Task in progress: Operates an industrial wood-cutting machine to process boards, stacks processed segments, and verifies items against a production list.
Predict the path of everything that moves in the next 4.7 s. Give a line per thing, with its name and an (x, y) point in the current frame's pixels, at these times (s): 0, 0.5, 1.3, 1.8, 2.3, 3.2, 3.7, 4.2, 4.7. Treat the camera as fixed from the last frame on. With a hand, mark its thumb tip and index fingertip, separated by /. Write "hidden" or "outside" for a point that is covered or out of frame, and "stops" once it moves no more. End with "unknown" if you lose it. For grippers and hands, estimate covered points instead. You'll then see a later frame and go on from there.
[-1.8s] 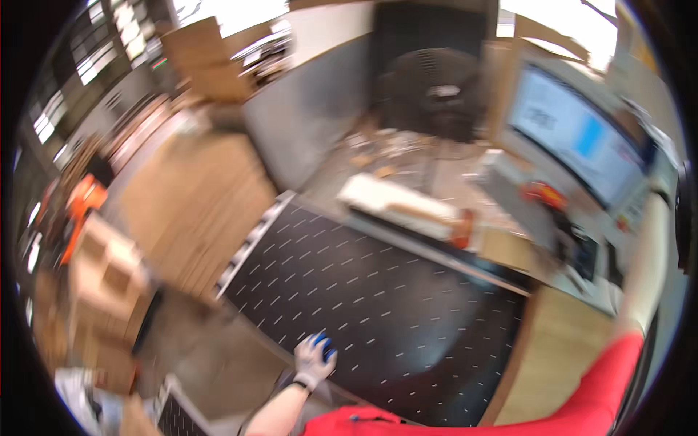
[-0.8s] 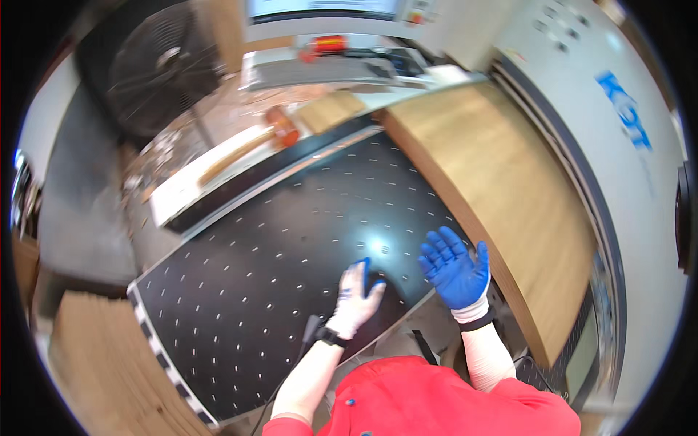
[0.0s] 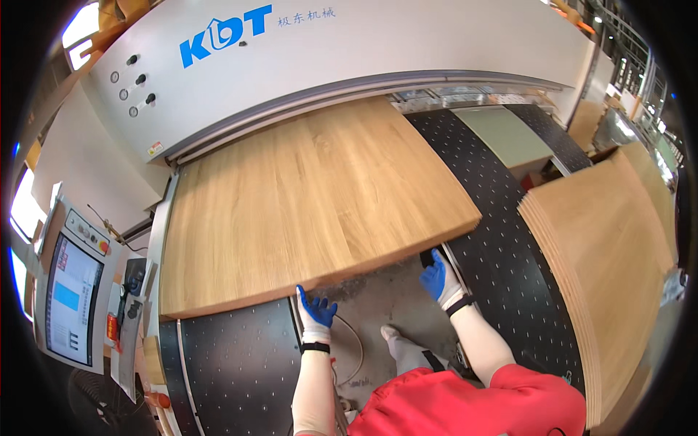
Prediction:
wide stack of oak-finish panels: (322, 229) (310, 243) (396, 316) (440, 343) (454, 366) (498, 351) (513, 353) (397, 83) (397, 83)
left hand: (297, 289)/(309, 290) (311, 270)/(315, 272) (189, 331)/(194, 324) (247, 279)/(252, 273) (288, 256)/(290, 252) (424, 209)/(424, 207) (449, 215)/(447, 215) (440, 240)/(431, 227) (302, 254)/(302, 247)
right hand: (437, 250)/(435, 262) (414, 237)/(402, 237) (479, 362)/(472, 352) (488, 415)/(481, 403) outside outside outside outside (520, 264)/(527, 252)

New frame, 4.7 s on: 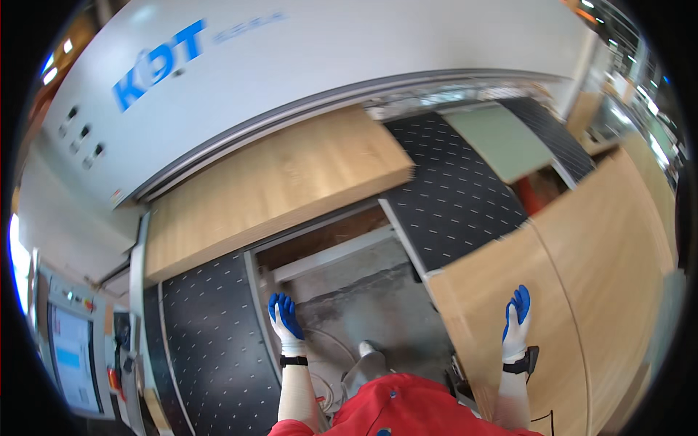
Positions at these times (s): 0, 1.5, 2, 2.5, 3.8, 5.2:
medium-width stack of oak-finish panels: (278, 185) (265, 213) (304, 187) (316, 194) (482, 169) (525, 164)
left hand: (275, 304)/(275, 294) (154, 290)/(162, 284) (159, 289)/(160, 293) (187, 313)/(193, 311) (384, 202)/(373, 200) (268, 213)/(256, 204)
right hand: (512, 306)/(522, 289) (460, 181)/(454, 182) (451, 182)/(447, 179) (425, 141)/(431, 135) (469, 164)/(485, 161) (380, 135)/(376, 137)

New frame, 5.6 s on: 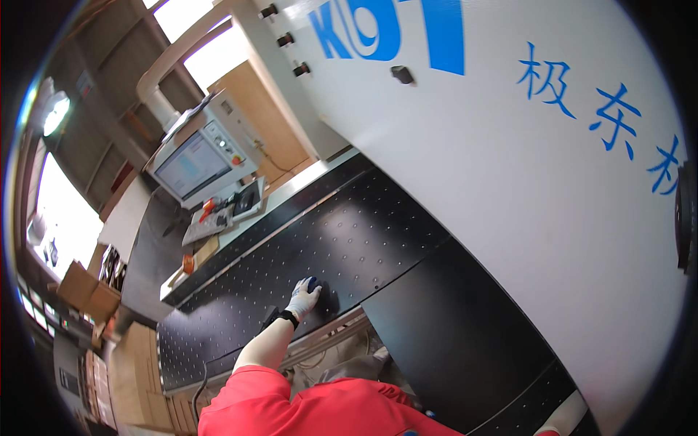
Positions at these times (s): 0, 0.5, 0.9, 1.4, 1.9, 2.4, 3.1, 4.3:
bundle of thin chipboard offcuts: hidden hidden (532, 307) (481, 322) (429, 337) (411, 350) outside (88, 411)
bundle of narrow oak-finish boards: hidden (509, 280) (505, 308) (436, 315) (387, 326) (355, 326) (352, 340) (352, 340)
left hand: (321, 287)/(313, 277) (339, 293)/(335, 280) (393, 321)/(400, 303) (418, 388)/(416, 367) (367, 383)/(367, 362) (329, 375)/(340, 356) outside (91, 401)/(91, 397)
right hand: (612, 358)/(612, 354) (607, 365)/(604, 357) (546, 423)/(545, 413) (477, 402)/(473, 398) (398, 406)/(409, 398) (368, 426)/(379, 421) outside (122, 406)/(112, 394)

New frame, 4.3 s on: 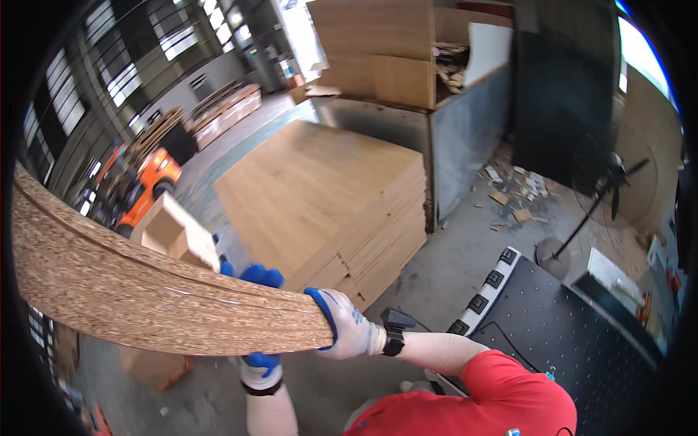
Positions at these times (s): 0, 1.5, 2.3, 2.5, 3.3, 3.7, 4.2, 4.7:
left hand: (219, 332)/(223, 266) (315, 153)/(331, 135) (528, 402)/(550, 387) (528, 428)/(547, 423) unknown
right hand: (316, 339)/(313, 293) (333, 177)/(340, 163) outside outside unknown

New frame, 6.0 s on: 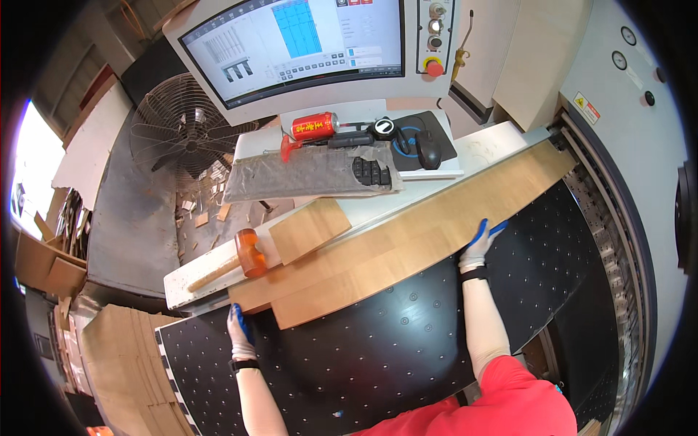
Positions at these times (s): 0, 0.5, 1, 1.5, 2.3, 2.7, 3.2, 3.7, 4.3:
bundle of narrow oak-finish boards: (414, 238) (486, 206) (504, 196) (499, 201) (486, 206) stops
left hand: (239, 307)/(240, 301) (339, 265)/(341, 260) (353, 255)/(359, 247) (356, 253)/(363, 244) (235, 434)/(235, 434) unknown
right hand: (490, 221)/(506, 218) (538, 183)/(545, 180) (542, 189)/(552, 191) (539, 193)/(544, 195) (507, 201)/(500, 216) (501, 198)/(495, 211) (498, 199)/(494, 217) (496, 200)/(492, 215) (494, 203)/(492, 221)

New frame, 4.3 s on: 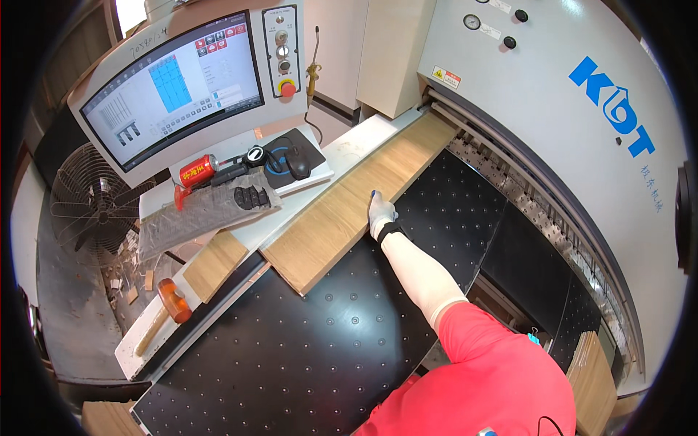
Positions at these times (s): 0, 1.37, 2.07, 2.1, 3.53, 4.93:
clipped production list papers: outside outside outside outside (308, 371) (318, 372)
right hand: (375, 190)/(381, 207) (396, 154)/(404, 146) (289, 1)/(275, 16) outside/(273, 5) (336, 325)/(333, 326) (344, 395)/(336, 382)

